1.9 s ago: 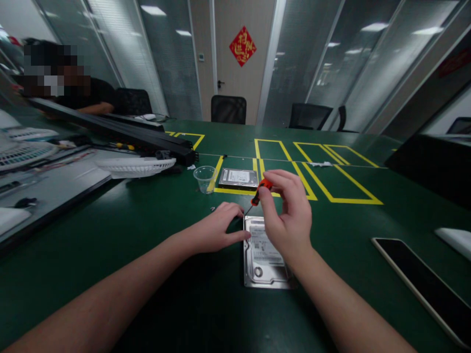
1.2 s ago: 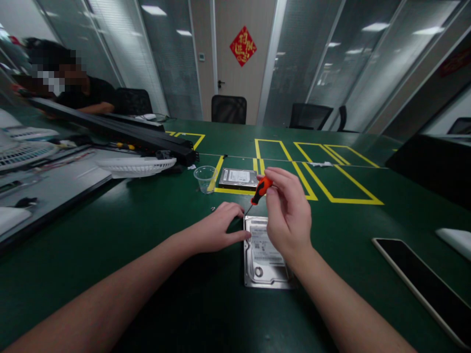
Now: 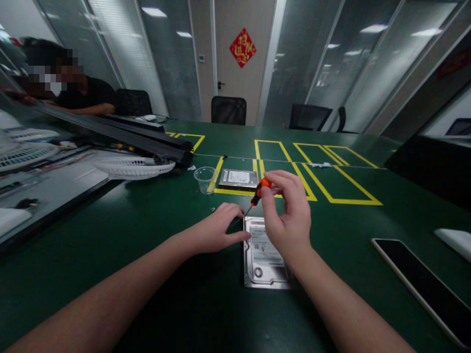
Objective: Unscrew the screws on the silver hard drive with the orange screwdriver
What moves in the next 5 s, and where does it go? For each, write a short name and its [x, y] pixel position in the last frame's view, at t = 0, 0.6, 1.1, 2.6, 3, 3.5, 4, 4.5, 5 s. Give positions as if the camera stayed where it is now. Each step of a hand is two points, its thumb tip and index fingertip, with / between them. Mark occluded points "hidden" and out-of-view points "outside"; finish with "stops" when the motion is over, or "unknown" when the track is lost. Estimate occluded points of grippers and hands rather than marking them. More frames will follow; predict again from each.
right hand: [267, 190]/[262, 178] [272, 190]/[260, 175] [259, 194]/[262, 179] [262, 192]/[256, 176] [264, 192]/[261, 177] [266, 193]/[260, 177] [265, 194]/[257, 175] [259, 195]/[255, 180] [258, 194]/[258, 184]

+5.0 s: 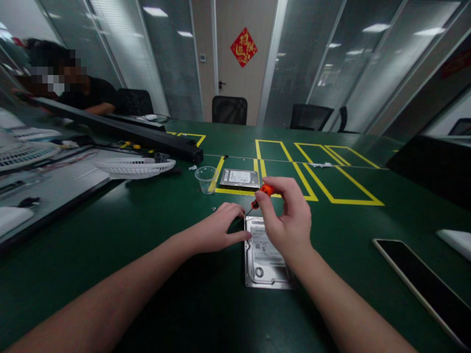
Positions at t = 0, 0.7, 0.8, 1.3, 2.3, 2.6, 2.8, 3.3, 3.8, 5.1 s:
right hand: [260, 193]/[260, 184] [260, 193]/[263, 178] [259, 195]/[254, 183] [264, 192]/[264, 183] [260, 194]/[259, 183] [271, 193]/[259, 174] [266, 192]/[257, 177] [262, 194]/[260, 179] [270, 192]/[259, 174] [269, 191]/[260, 175]

